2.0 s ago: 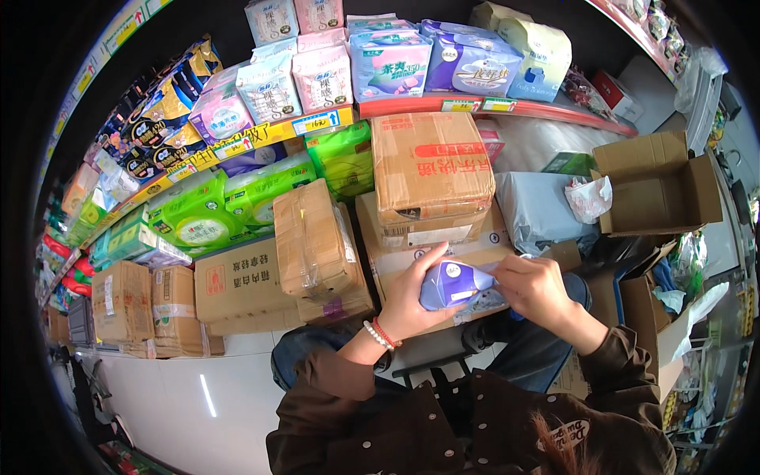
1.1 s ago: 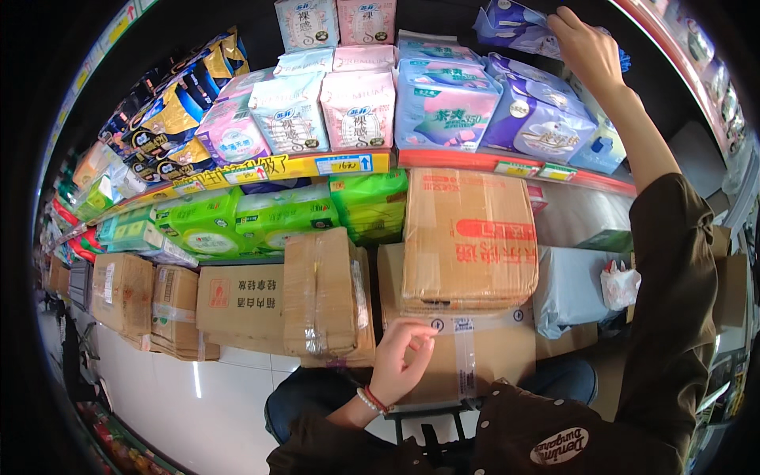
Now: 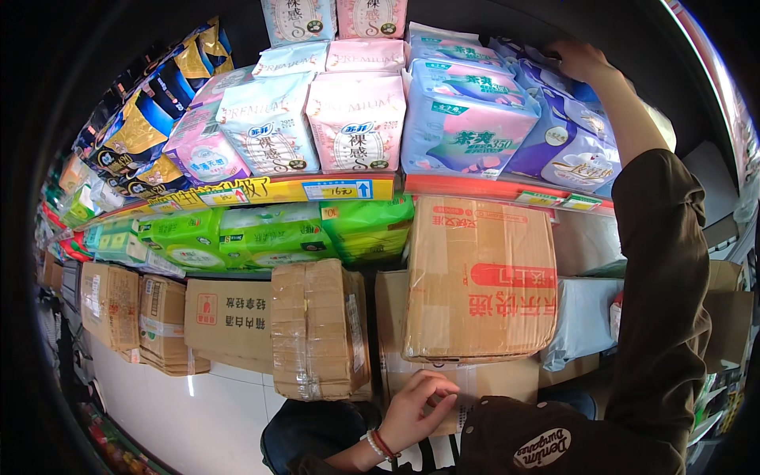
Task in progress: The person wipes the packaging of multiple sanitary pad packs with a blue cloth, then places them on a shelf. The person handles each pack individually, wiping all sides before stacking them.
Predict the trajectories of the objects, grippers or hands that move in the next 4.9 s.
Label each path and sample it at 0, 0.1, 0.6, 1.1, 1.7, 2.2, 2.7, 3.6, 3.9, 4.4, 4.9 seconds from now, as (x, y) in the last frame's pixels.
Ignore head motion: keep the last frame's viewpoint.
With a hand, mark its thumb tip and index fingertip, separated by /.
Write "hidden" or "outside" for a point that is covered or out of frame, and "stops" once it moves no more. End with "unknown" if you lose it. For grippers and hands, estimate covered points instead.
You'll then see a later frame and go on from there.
blue cloth: (584, 90) (576, 83) (593, 99) (582, 99) (577, 94) hidden hidden hidden hidden (535, 458) (463, 413)
light blue sanitary pad pack: (467, 122) (467, 122) (467, 122) (467, 122) (467, 122) (467, 122) (467, 122) (466, 122) (484, 129) (456, 462) (434, 417)
left hand: (453, 397)/(456, 389) (453, 397)/(455, 389) (455, 396)/(456, 389) (457, 397)/(458, 389) (457, 401)/(461, 390) (459, 402)/(464, 393) (461, 403)/(463, 393) (447, 386)/(448, 381) (438, 384)/(440, 376) (449, 463)/(440, 387) (430, 409)/(407, 375)
right hand: (561, 54)/(550, 49) (559, 50)/(548, 43) (575, 69)/(562, 68) (562, 68)/(551, 64) (522, 59)/(554, 48) (519, 60)/(549, 50) (524, 56)/(529, 59) (466, 130)/(471, 94) (523, 143)/(506, 125) (471, 463)/(464, 447) (492, 387)/(481, 377)

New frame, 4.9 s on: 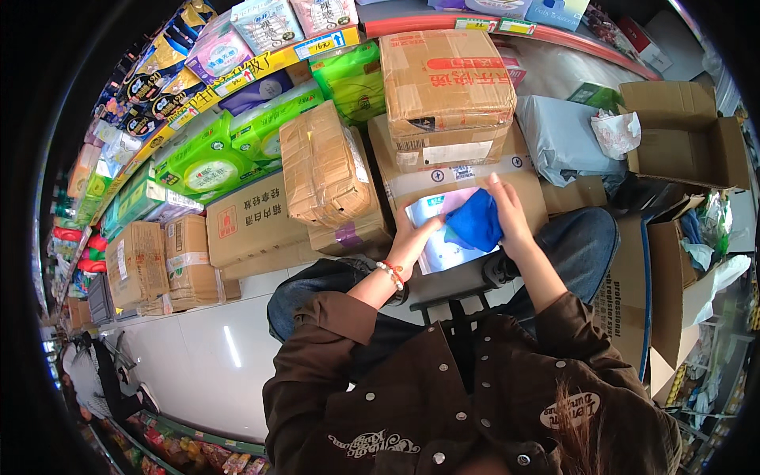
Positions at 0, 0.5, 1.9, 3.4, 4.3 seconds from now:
blue cloth: (475, 221) (494, 196) (467, 219) (513, 250) (547, 231)
left hand: (441, 217)/(416, 202) (438, 217)/(430, 209) (453, 250)/(439, 198) (412, 196)/(444, 199) (433, 218)/(410, 175)
right hand: (490, 176)/(483, 185) (490, 206)/(504, 172) (481, 235)/(472, 212) (516, 255)/(510, 237) (549, 238)/(552, 214)

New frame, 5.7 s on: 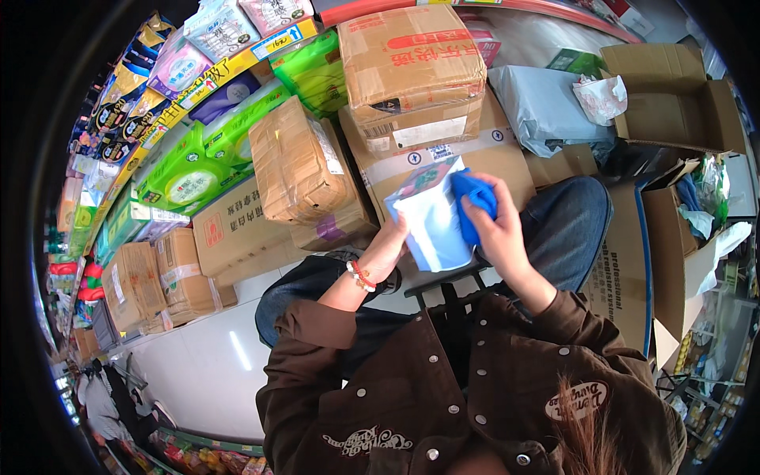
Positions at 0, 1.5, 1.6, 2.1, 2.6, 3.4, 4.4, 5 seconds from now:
blue cloth: (474, 204) (415, 252) (418, 251) (500, 175) (501, 195) (486, 195) (503, 216) (447, 219)
light blue sanitary pad pack: (432, 215) (425, 208) (425, 206) (440, 220) (440, 207) (430, 204) (456, 209) (442, 171)
left hand: (399, 204)/(419, 194) (376, 189)/(412, 185) (375, 190)/(410, 185) (388, 187)/(429, 189) (397, 196)/(408, 188) (422, 203)/(411, 186) (431, 223)/(431, 191) (414, 161)/(420, 152)
right hand: (464, 205)/(468, 178) (428, 275)/(406, 260) (433, 271)/(410, 256) (491, 181)/(493, 163) (489, 185)/(487, 175) (476, 192)/(484, 171) (499, 197)/(496, 189) (451, 201)/(446, 201)

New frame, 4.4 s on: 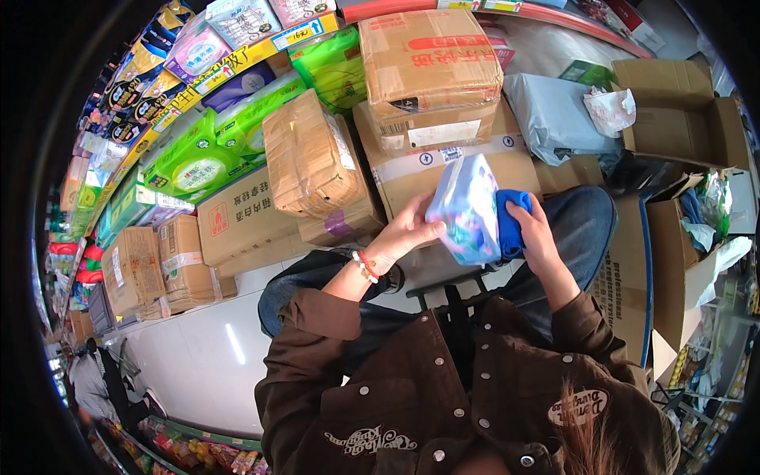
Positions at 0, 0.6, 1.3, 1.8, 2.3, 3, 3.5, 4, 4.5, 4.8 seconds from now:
blue cloth: (512, 221) (456, 221) (492, 216) (507, 241) (508, 240) (516, 200) (527, 171) (497, 222) (477, 251) (485, 241)
light blue sanitary pad pack: (467, 210) (455, 173) (448, 163) stops
light blue sanitary pad pack: hidden hidden outside outside outside (499, 44) (462, 254) (472, 250) (463, 258) (464, 258)
left hand: (443, 222)/(442, 191) (428, 162)/(434, 153) (375, 109)/(381, 101) outside outside (403, 85)/(338, 15) (428, 239)/(402, 232) (462, 253)/(421, 247) (457, 251)/(450, 244) (461, 251)/(451, 240)
right hand: (509, 202)/(505, 194) (461, 203)/(456, 203) (483, 209)/(468, 198) (501, 244)/(484, 236) (505, 242)/(487, 234) (512, 194)/(494, 187) (526, 170)/(523, 157) (505, 239)/(498, 214) (489, 265)/(477, 246) (499, 254)/(485, 231)

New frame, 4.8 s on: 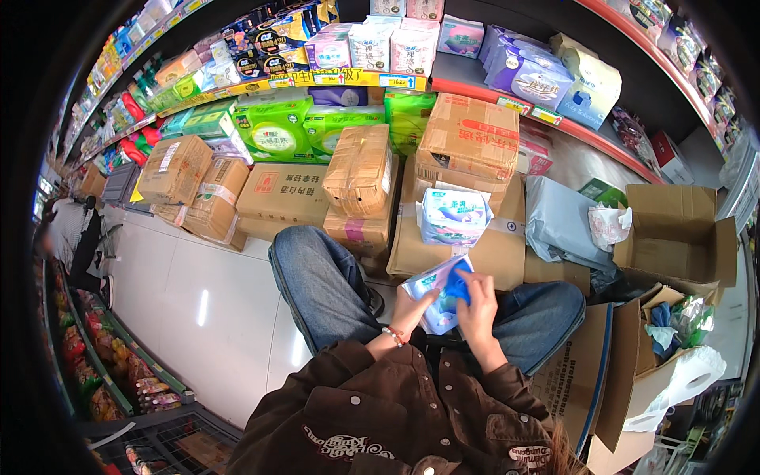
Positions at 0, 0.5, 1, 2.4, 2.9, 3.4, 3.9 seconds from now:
blue cloth: (458, 283) (488, 278) (485, 287) (465, 333) (494, 312) (500, 312) (520, 263)
light blue sanitary pad pack: (437, 294) (448, 293) (456, 306) (451, 289) (443, 279) (452, 254) (442, 253)
left hand: (438, 292)/(434, 283) (441, 305)/(419, 272) (448, 326)/(442, 283) (432, 281)/(421, 257) (431, 306)/(413, 264) (432, 276)/(425, 230) (413, 267)/(399, 221)
right hand: (466, 299)/(461, 273) (494, 297)/(492, 269) (493, 297)/(488, 275) (472, 300)/(455, 296) (502, 304)/(493, 303) (509, 305)/(499, 301) (527, 255)/(523, 245)

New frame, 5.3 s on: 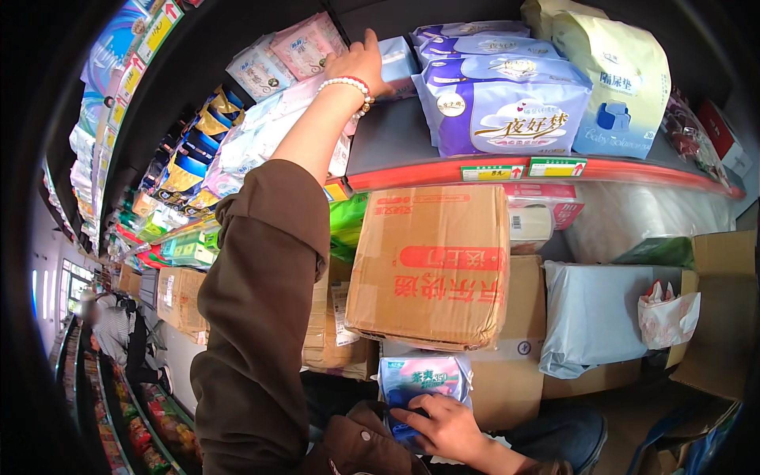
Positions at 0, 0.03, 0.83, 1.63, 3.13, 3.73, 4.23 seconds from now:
blue cloth: (406, 418) (405, 419) (407, 401) outside (434, 461) (433, 458) (469, 474)
light blue sanitary pad pack: (393, 67) (394, 66) (320, 301) (332, 423) outside outside outside
left hand: (388, 88)/(371, 43) (388, 90)/(372, 45) (285, 317)/(271, 248) (327, 429)/(383, 426) outside outside outside/(346, 466)
right hand: (417, 433)/(397, 412) (417, 433)/(397, 412) (431, 414)/(409, 401) outside outside/(431, 461) outside/(441, 468) outside/(466, 465)

